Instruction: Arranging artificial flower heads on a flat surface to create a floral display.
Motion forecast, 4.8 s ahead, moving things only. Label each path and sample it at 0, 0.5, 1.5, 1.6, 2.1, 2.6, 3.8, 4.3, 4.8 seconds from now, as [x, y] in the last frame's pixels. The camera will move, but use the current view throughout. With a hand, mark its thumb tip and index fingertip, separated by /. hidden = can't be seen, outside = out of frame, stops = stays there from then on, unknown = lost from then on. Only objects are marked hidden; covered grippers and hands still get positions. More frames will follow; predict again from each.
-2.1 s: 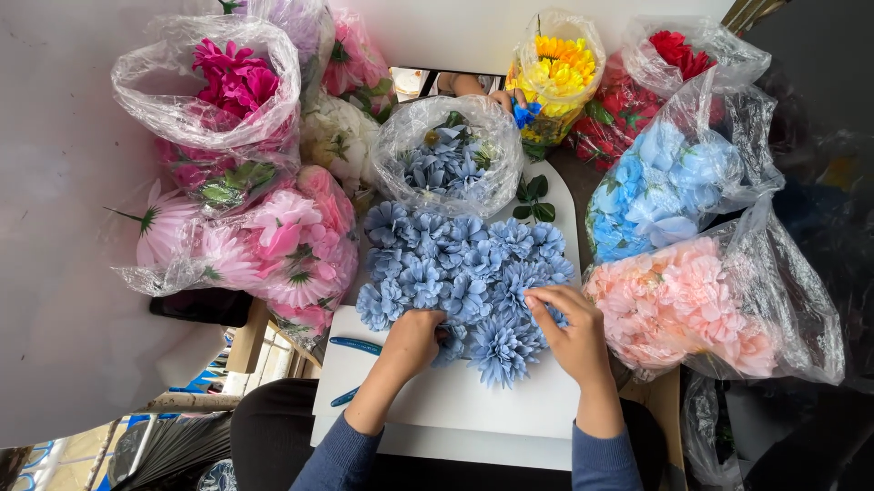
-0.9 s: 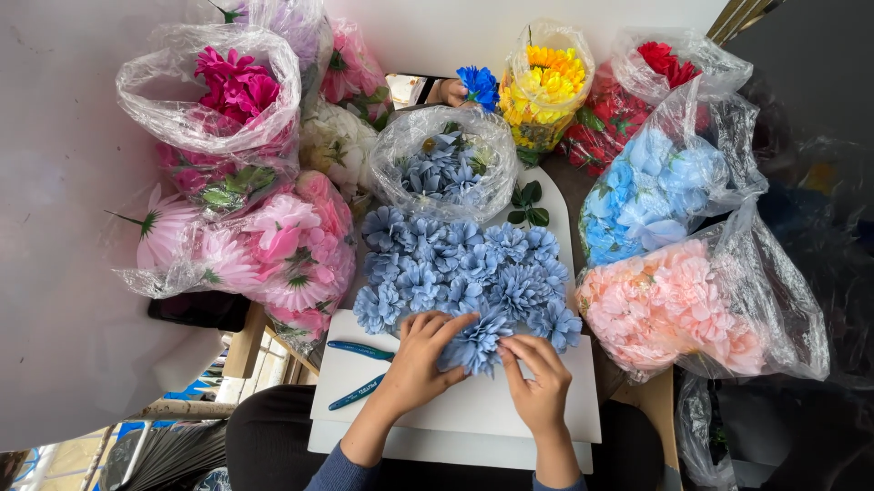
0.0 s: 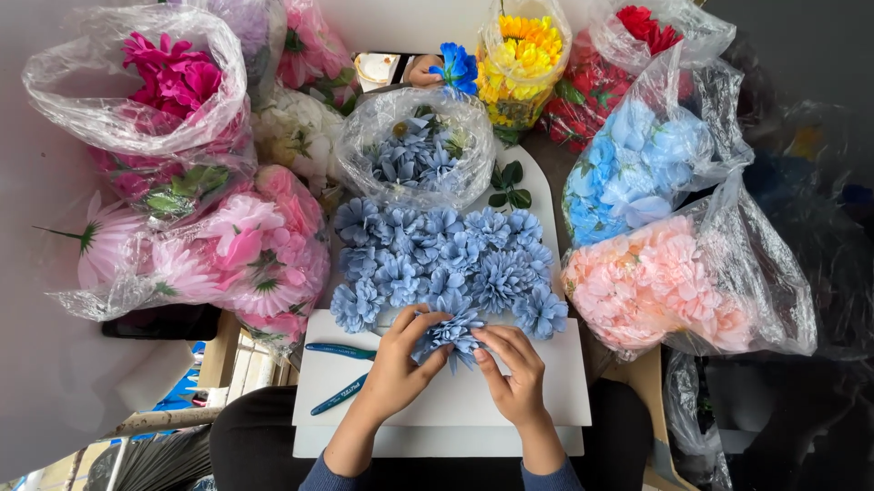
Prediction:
large spiky blue dahlia head: [453, 329] [451, 340] [442, 322] [442, 323] [462, 337] [460, 335] [475, 339] [470, 330] [451, 318]
left hand: [449, 352]/[450, 319] [443, 368]/[451, 338] [437, 342]/[427, 330] [438, 344]/[427, 331] [454, 355]/[451, 339] [451, 355]/[447, 339] [467, 360]/[464, 342] [461, 351]/[455, 338] [451, 336]/[438, 327]
right hand: [474, 351]/[474, 332] [477, 352]/[467, 343] [480, 334]/[472, 333] [478, 334]/[473, 333] [475, 338]/[477, 342] [476, 336]/[475, 339] [474, 326]/[480, 330] [497, 327]/[486, 324] [507, 328]/[499, 316]

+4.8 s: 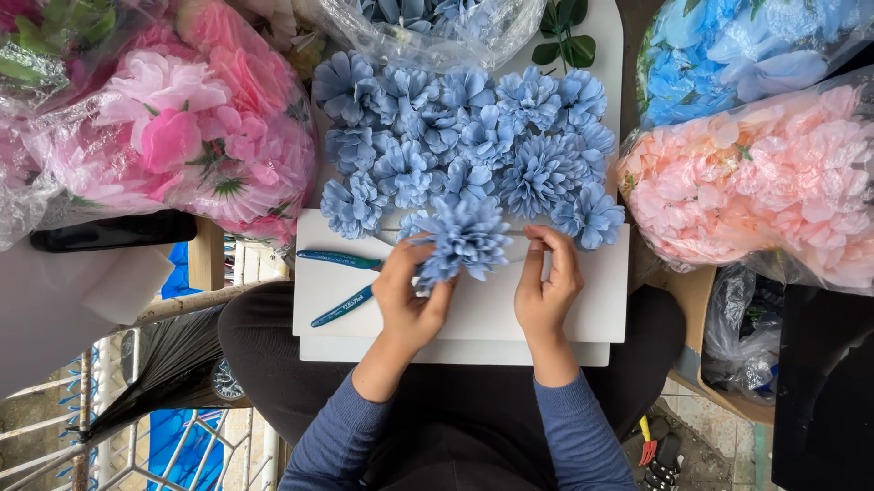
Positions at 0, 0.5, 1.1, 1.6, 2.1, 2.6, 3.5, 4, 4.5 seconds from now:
large spiky blue dahlia head: [464, 237] [366, 221] [351, 224] [349, 219] [405, 163] [412, 164] [415, 164] [410, 175] [400, 184]
small ruffled blue flower head: [464, 180] [464, 180] [458, 185] [476, 186] [515, 220] [497, 218] [498, 230] [517, 232] [502, 236]
left hand: [463, 259]/[446, 248] [371, 251]/[355, 239] [358, 248]/[338, 229] [355, 238]/[341, 237] [406, 184]/[394, 182] [414, 189]/[395, 183] [422, 195]/[411, 183] [409, 184]/[405, 175] [396, 178]/[387, 170]
right hand: [539, 239]/[529, 226] [437, 268]/[436, 240] [423, 201]/[408, 193] [489, 202]/[486, 202] [520, 233]/[521, 235] [499, 234]/[506, 229] [490, 242]/[483, 239] [506, 240]/[501, 244] [493, 245]/[484, 249]

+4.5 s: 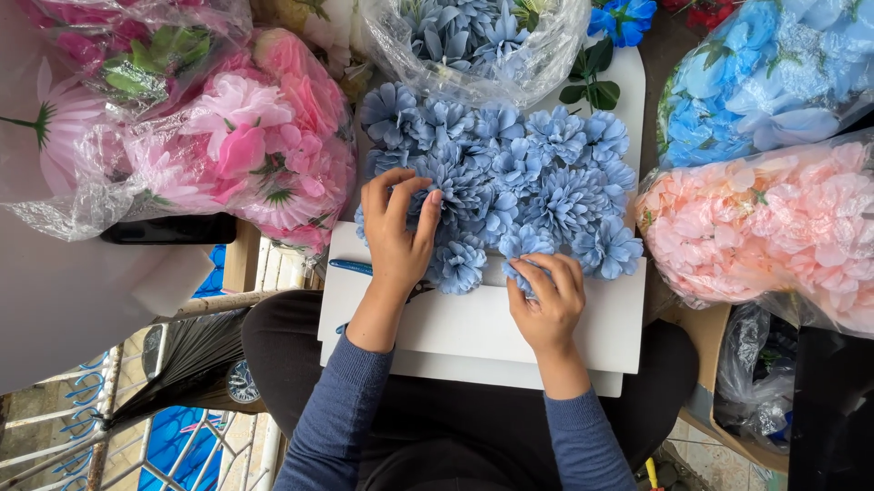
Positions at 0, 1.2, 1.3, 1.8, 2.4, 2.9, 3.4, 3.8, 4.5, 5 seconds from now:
small ruffled blue flower head: [456, 262] [465, 273] [465, 269] [487, 276] [489, 277] [476, 270] [486, 276] [429, 261] stops
small ruffled blue flower head: [529, 252] [531, 269] [534, 267] [533, 274] [537, 273] [536, 274] [532, 280] [531, 280] [532, 284] [480, 276]
left hand: [439, 190]/[431, 183] [462, 270]/[455, 259] [466, 270]/[455, 259] [481, 279]/[476, 269] [480, 282]/[479, 273] [471, 273]/[475, 273] [475, 277]/[473, 270] [416, 260]/[421, 259] [419, 260]/[409, 244] [420, 260]/[410, 247]
right hand: [520, 261]/[512, 263] [533, 281]/[522, 283] [517, 286]/[525, 278] [551, 272]/[546, 263] [542, 268]/[556, 251] [540, 271]/[553, 252] [532, 275]/[545, 257] [534, 274]/[546, 258] [542, 280]/[558, 264] [491, 269]/[505, 249]

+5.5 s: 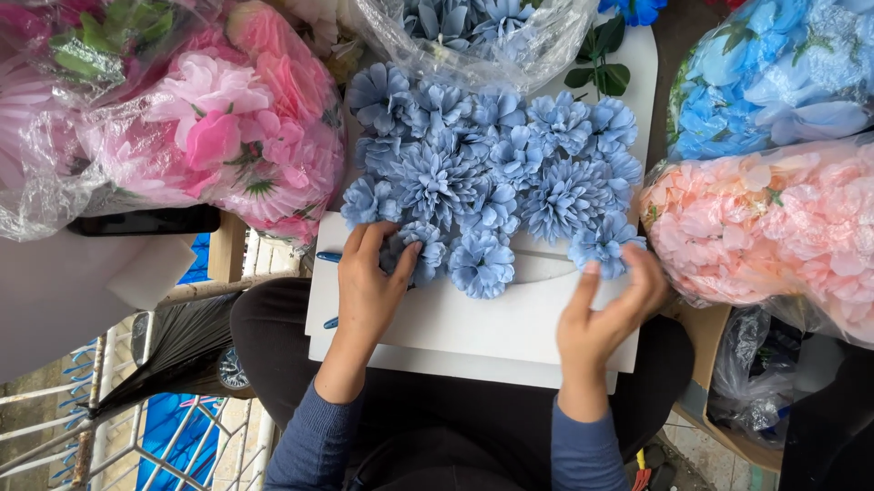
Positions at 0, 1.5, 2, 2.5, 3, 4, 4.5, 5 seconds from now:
small ruffled blue flower head: [481, 263] [481, 263] [481, 263] [481, 263] [491, 259] [547, 263] [543, 261] [534, 271]
round blue flower head: [605, 244] [542, 278] [538, 267] [628, 250] [611, 243] [622, 244] stops
left hand: [413, 244]/[399, 227] [480, 267]/[472, 256] [480, 264]/[472, 256] [482, 261]/[472, 253] [482, 258]/[473, 254] [527, 261]/[526, 253] [513, 257]/[519, 244] [368, 217]/[370, 197]
right hand: [590, 258]/[625, 246] [538, 279]/[566, 244] [537, 265]/[544, 239] [630, 241]/[659, 243] [616, 232]/[626, 234] [591, 256]/[587, 257] [549, 258]/[548, 247] [555, 260]/[550, 258]

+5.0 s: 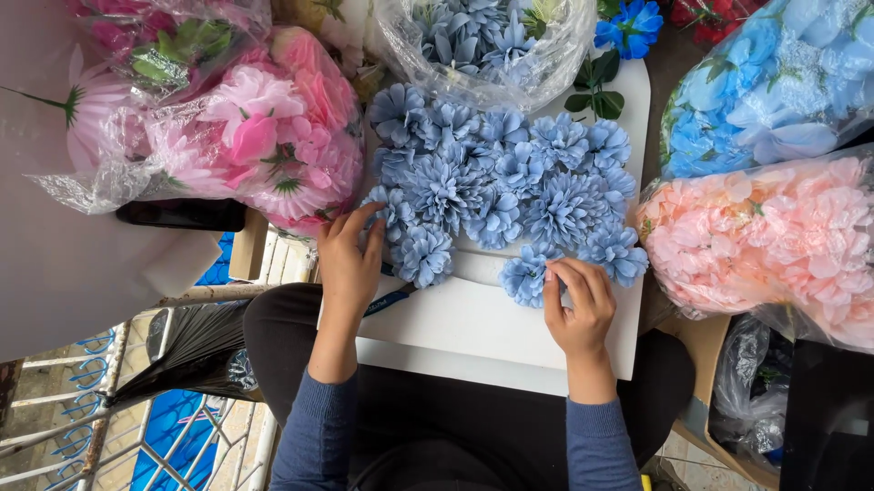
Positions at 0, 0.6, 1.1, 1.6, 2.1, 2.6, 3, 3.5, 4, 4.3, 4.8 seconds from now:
round blue flower head: [520, 168] [520, 168] [520, 168] [520, 168] [520, 168] [520, 168] [520, 168] [517, 168] [511, 179] [499, 245] [487, 261]
left hand: [381, 223]/[384, 205] [384, 219]/[385, 210] [392, 215]/[390, 205] [479, 201]/[488, 175] [483, 196]/[482, 196] [485, 195]/[505, 177] [496, 199]/[502, 194] [500, 203]/[508, 194] [511, 197]/[497, 196] [490, 268]/[490, 267] [476, 287]/[475, 270]
right hand: [550, 267]/[545, 264] [552, 269]/[545, 268] [553, 270]/[544, 267] [551, 270]/[544, 266] [550, 271]/[542, 267] [550, 273]/[543, 268] [549, 274]/[543, 270] [572, 265]/[570, 258] [566, 166]/[563, 163] [572, 168]/[566, 162] [567, 161]/[561, 155]

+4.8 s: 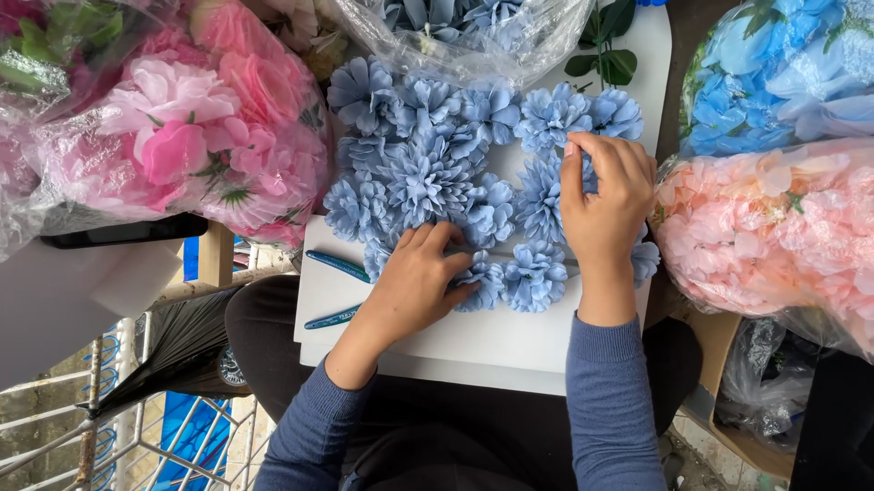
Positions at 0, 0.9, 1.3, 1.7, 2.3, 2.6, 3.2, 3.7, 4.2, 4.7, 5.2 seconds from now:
broad-petaled blue flower head: [490, 112] [490, 112] [490, 112] [490, 112] [490, 112] [490, 112] [490, 112] [490, 112] [495, 124] [506, 159] [505, 176]
left hand: [470, 287]/[467, 267] [486, 256]/[483, 240] [508, 282]/[509, 275] [523, 274]/[522, 270] [516, 241]/[512, 235] [464, 173]/[459, 166] [488, 171]/[491, 142] [488, 159]/[493, 130] [483, 157]/[481, 133] [499, 164]/[485, 145] [482, 176]/[482, 163]
right hand: [574, 141]/[567, 134] [575, 143]/[568, 139] [577, 141]/[570, 138] [575, 142]/[569, 137] [569, 145]/[564, 142] [567, 146]/[561, 142] [560, 154]/[557, 146] stops

